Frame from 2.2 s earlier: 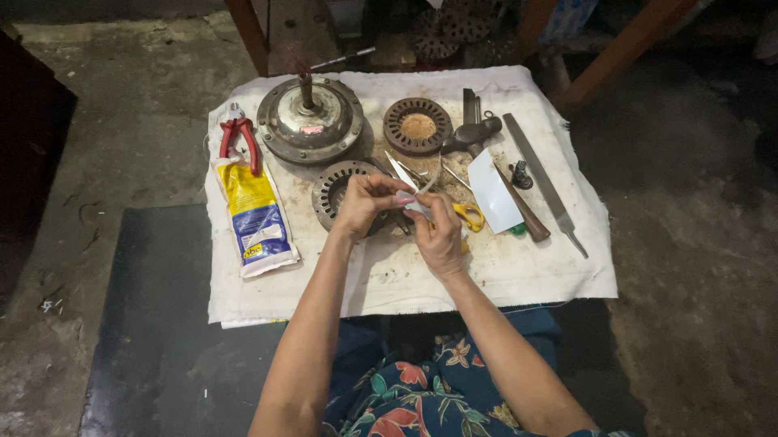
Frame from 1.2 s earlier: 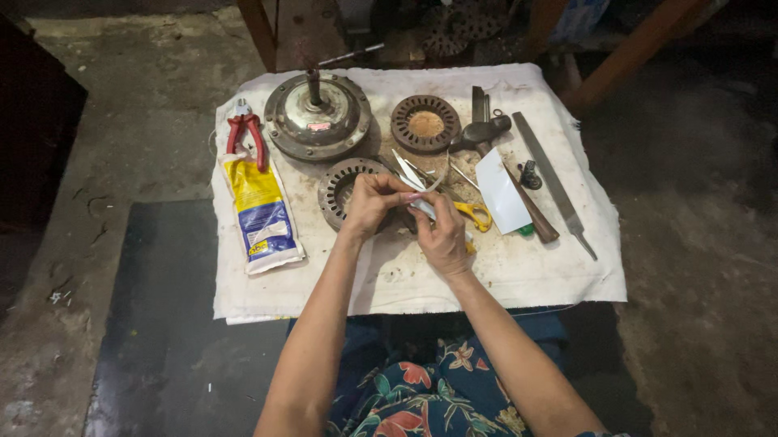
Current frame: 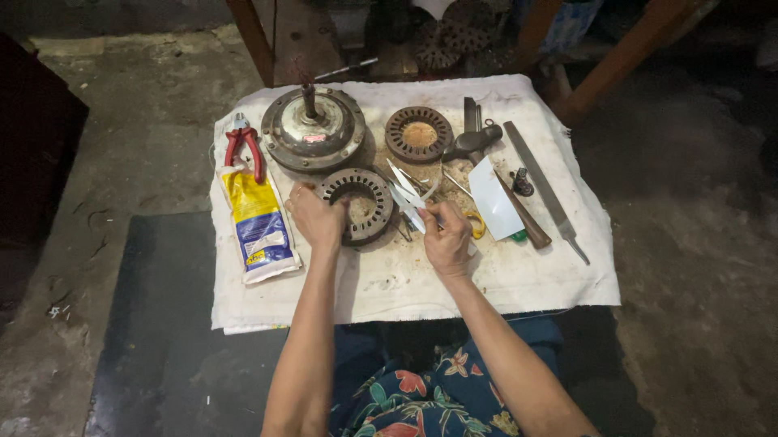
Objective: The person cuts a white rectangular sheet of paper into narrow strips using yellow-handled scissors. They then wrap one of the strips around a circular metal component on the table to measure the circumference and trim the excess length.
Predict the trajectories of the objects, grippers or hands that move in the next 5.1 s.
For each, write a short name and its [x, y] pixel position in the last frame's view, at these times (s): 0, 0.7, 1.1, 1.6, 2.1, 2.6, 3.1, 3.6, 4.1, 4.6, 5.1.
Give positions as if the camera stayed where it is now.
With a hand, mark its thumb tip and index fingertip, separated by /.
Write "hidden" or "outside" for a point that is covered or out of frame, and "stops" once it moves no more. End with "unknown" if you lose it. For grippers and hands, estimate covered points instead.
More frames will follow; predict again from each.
slotted metal stator ring: [355, 205] [375, 192] [384, 203] [376, 197] stops
white paper strip: [411, 204] [415, 210] [407, 215] [402, 220] stops
left hand: [345, 199]/[305, 182] [368, 173]/[364, 151] [418, 185]/[406, 164] [397, 171]/[390, 154] [393, 172]/[384, 155] stops
right hand: [423, 210]/[430, 211] [417, 211]/[423, 213] [416, 225]/[415, 224] [413, 227]/[411, 221] [411, 224]/[410, 219] [412, 222]/[402, 211] stops

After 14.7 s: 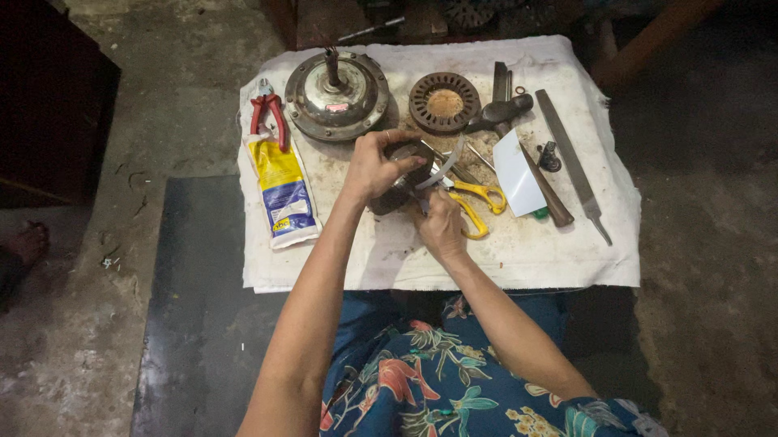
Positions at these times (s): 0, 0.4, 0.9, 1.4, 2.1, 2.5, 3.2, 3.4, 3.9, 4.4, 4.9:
slotted metal stator ring: [401, 177] [400, 178] [400, 178] [399, 177] [400, 178] [400, 178] [401, 177] [402, 177] [386, 172] [360, 180] [351, 186]
white paper strip: [419, 200] [419, 201] [418, 200] [420, 201] [420, 202] [420, 202] [422, 202] [417, 197] [425, 195] [430, 183] [423, 181]
left hand: [420, 162]/[414, 137] [420, 163]/[416, 137] [420, 164]/[415, 138] [418, 162]/[414, 137] [420, 162]/[414, 137] [419, 163]/[415, 137] [420, 162]/[415, 136] [421, 163]/[415, 138] [394, 143]/[382, 122] [338, 161]/[326, 155] [400, 179]/[392, 162]
right hand: [409, 205]/[416, 194] [412, 204]/[418, 197] [415, 202]/[419, 196] [411, 205]/[418, 192] [409, 205]/[419, 192] [412, 205]/[417, 191] [412, 205]/[417, 191] [414, 204]/[417, 191] [430, 202]/[435, 197] [438, 190]/[444, 187] [423, 187]/[427, 180]

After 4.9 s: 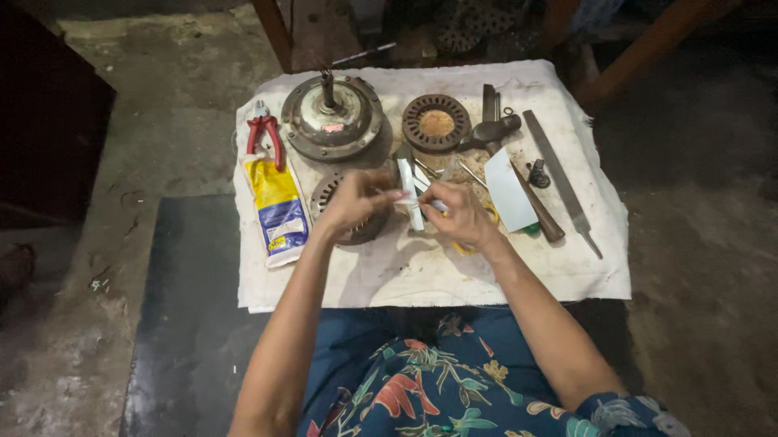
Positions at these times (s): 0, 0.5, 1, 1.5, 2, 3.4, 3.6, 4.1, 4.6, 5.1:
white paper strip: [422, 202] [422, 203] [419, 204] [434, 175] [427, 166] [425, 164] [424, 164] [421, 159] [413, 157] [422, 159]
yellow-handled scissors: [450, 202] [450, 202] [450, 202] [450, 202] [448, 206] [446, 218] [455, 232] [467, 240] [459, 247] [431, 229]
left hand: [399, 199]/[391, 183] [410, 205]/[412, 209] [411, 204]/[411, 208] [400, 191]/[402, 195] [396, 186]/[399, 191] stops
right hand: [422, 207]/[426, 200] [426, 209]/[429, 204] [425, 207]/[427, 202] [467, 175]/[469, 162] [462, 228]/[465, 208] [462, 239]/[470, 215] [472, 258]/[468, 234] [471, 286]/[471, 251] [465, 276]/[465, 257] [445, 255]/[439, 241]

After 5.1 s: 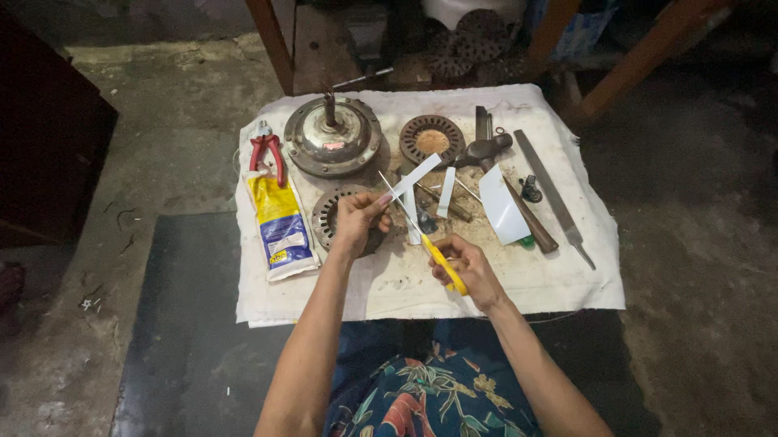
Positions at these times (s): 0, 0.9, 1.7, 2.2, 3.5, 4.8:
white paper strip: [415, 176] [420, 182] [421, 185] [423, 186] [426, 192] [429, 193]
right hand: [439, 265]/[433, 252] [429, 272]/[429, 246] [434, 263]/[431, 245] [428, 267]/[429, 246] [420, 263]/[426, 248] [420, 263]/[427, 245]

